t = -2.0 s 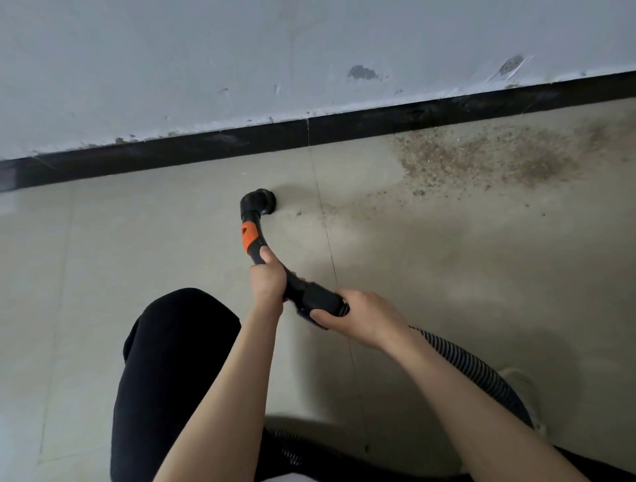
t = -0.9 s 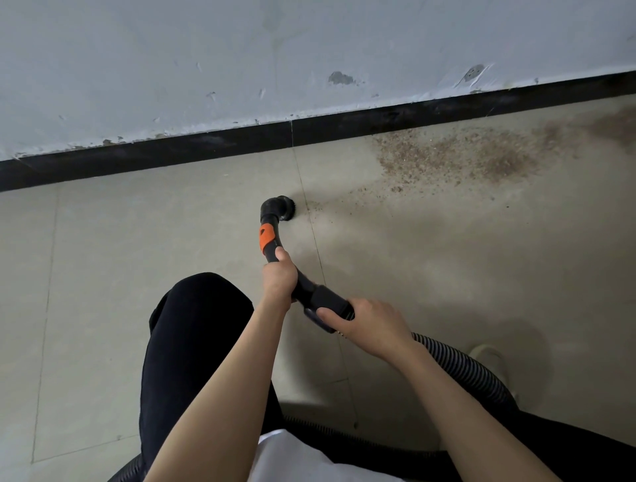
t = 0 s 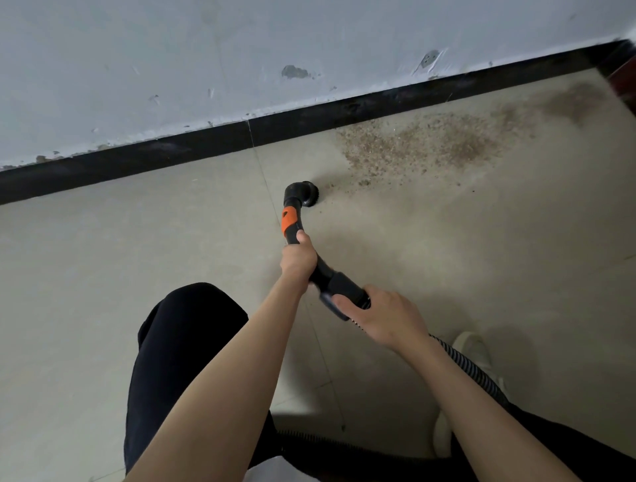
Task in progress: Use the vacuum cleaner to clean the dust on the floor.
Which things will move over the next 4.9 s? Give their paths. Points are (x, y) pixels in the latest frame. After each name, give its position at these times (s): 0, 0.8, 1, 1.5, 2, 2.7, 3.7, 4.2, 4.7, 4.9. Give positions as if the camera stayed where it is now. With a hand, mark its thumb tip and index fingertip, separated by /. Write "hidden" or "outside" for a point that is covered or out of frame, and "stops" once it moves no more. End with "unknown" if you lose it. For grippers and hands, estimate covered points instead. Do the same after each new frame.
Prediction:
black and orange vacuum handle with nozzle and ribbed hose: (323, 275) (351, 244) (345, 248) (310, 281) (310, 307) (375, 304) (428, 275) (384, 328) (418, 320) (431, 297)
left hand: (301, 233)/(305, 252) (340, 202)/(338, 222) (334, 204)/(332, 225) (278, 237)/(284, 255) (268, 271)/(275, 286) (336, 272)/(343, 286) (396, 236)/(404, 256) (340, 298)/(345, 312) (377, 293)/(373, 305) (393, 267)/(392, 282)
right hand: (333, 296)/(359, 312) (360, 265)/(377, 282) (352, 269)/(370, 285) (317, 299)/(342, 307) (327, 325)/(349, 329) (405, 321)/(425, 321) (454, 295)/(465, 301) (423, 344)/(434, 341) (458, 334)/(466, 335) (473, 314)/(475, 318)

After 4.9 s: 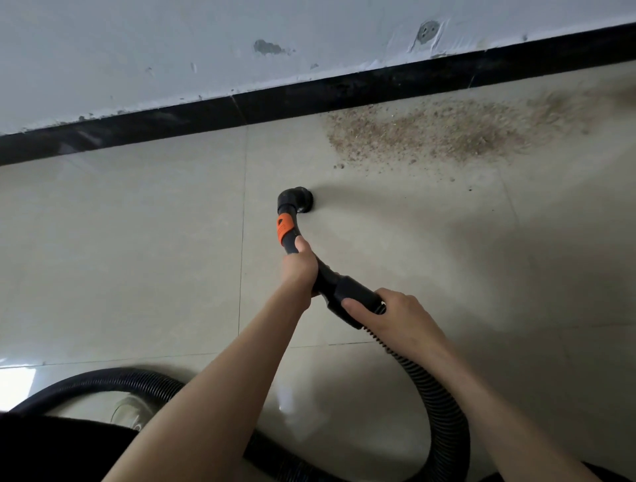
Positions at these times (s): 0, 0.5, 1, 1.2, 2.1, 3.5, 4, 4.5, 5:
black and orange vacuum handle with nozzle and ribbed hose: (327, 280) (357, 241) (337, 204) (328, 192) (371, 161) (432, 163) (459, 160) (458, 152) (351, 169)
left hand: (298, 240)/(310, 262) (335, 204)/(340, 230) (320, 170)/(322, 198) (310, 159)/(315, 185) (348, 134)/(351, 157) (409, 129)/(403, 153) (444, 126)/(436, 149) (442, 116)/(443, 137) (330, 142)/(333, 161)
right hand: (343, 300)/(367, 314) (378, 251)/(413, 271) (353, 212)/(389, 235) (339, 202)/(368, 222) (393, 174)/(412, 175) (448, 176)/(468, 181) (470, 177)/(488, 187) (470, 163)/(483, 179) (362, 178)/(388, 185)

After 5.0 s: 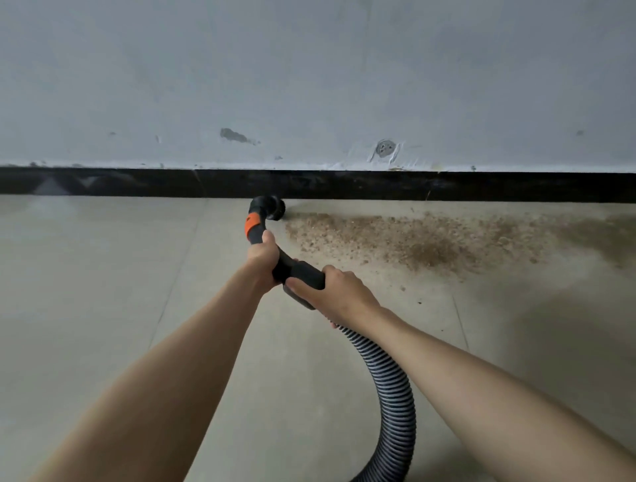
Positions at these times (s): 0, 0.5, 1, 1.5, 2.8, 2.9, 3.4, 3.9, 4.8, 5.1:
black and orange vacuum handle with nozzle and ribbed hose: (285, 265) (290, 270) (321, 276) (362, 281) (396, 276) (386, 276) (317, 266) (276, 288) (295, 293) (305, 291)
left hand: (269, 233)/(275, 251) (277, 235)/(286, 258) (313, 239)/(317, 263) (353, 241)/(356, 263) (389, 235)/(389, 257) (379, 235)/(379, 257) (304, 229)/(303, 247) (262, 244)/(268, 275) (283, 248)/(291, 280) (292, 241)/(300, 275)
right hand: (286, 280)/(319, 291) (292, 284)/(321, 307) (329, 282)/(347, 320) (371, 286)/(383, 324) (403, 287)/(408, 314) (395, 286)/(399, 313) (332, 270)/(347, 298) (289, 295)/(313, 323) (306, 303)/(331, 334) (317, 299)/(340, 334)

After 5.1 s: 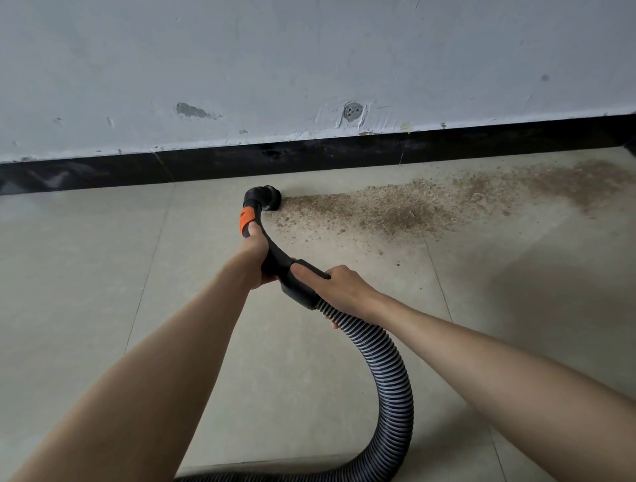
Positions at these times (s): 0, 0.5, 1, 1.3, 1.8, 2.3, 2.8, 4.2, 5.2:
black and orange vacuum handle with nozzle and ribbed hose: (279, 262) (281, 257) (298, 256) (307, 257) (328, 253) (353, 251) (374, 246) (390, 230) (261, 277)
left hand: (262, 214)/(275, 249) (265, 217)/(279, 248) (281, 216)/(289, 241) (290, 217)/(299, 243) (313, 212)/(317, 237) (337, 209)/(341, 234) (359, 203)/(363, 231) (377, 190)/(376, 214) (246, 238)/(259, 262)
right hand: (289, 268)/(318, 301) (281, 263)/(304, 287) (299, 266)/(319, 287) (310, 267)/(330, 289) (332, 263)/(350, 286) (358, 260)/(373, 285) (380, 255)/(393, 280) (392, 240)/(404, 261) (262, 294)/(287, 307)

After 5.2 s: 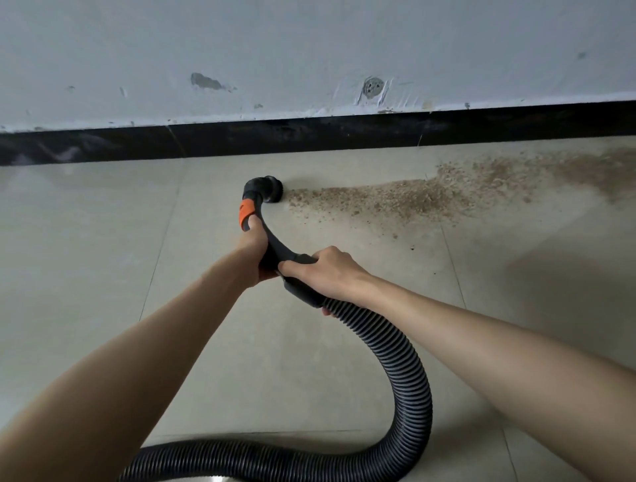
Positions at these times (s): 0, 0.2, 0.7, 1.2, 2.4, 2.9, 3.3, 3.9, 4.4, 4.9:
black and orange vacuum handle with nozzle and ribbed hose: (276, 254) (279, 254) (299, 252) (316, 251) (358, 249) (382, 246) (409, 244) (439, 235) (432, 229) (318, 237)
left hand: (261, 215)/(273, 239) (264, 214)/(275, 243) (284, 204)/(299, 241) (300, 208)/(308, 238) (346, 206)/(347, 233) (367, 202)/(366, 228) (395, 198)/(393, 227) (428, 190)/(421, 216) (423, 186)/(421, 212) (305, 197)/(307, 224)
right hand: (278, 270)/(302, 285) (280, 270)/(303, 286) (302, 267)/(324, 285) (319, 266)/(338, 287) (365, 262)/(381, 287) (390, 259)/(403, 283) (418, 255)/(430, 279) (448, 246)/(459, 272) (438, 241)/(449, 263) (325, 248)/(342, 267)

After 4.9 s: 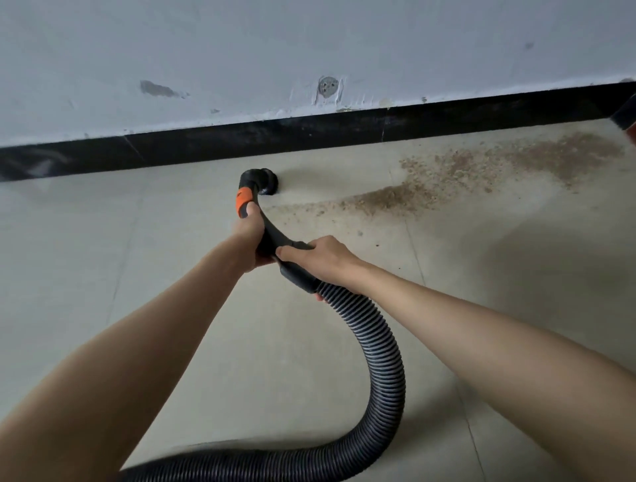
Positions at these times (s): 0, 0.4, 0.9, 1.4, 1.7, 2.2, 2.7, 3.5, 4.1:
black and orange vacuum handle with nozzle and ribbed hose: (273, 241) (251, 280) (261, 281) (280, 301) (284, 287) (300, 277) (341, 278) (390, 262) (414, 248)
left hand: (259, 201)/(266, 228) (232, 240)/(243, 259) (236, 235)/(252, 260) (253, 253)/(264, 272) (258, 235)/(270, 260) (277, 224)/(287, 255) (319, 225)/(326, 255) (370, 215)/(371, 240) (398, 203)/(397, 229)
right hand: (275, 252)/(296, 270) (253, 299)/(278, 315) (258, 303)/(287, 317) (283, 325)/(307, 342) (287, 308)/(310, 326) (305, 298)/(328, 319) (351, 297)/(368, 321) (405, 279)/(413, 306) (427, 263)/(436, 288)

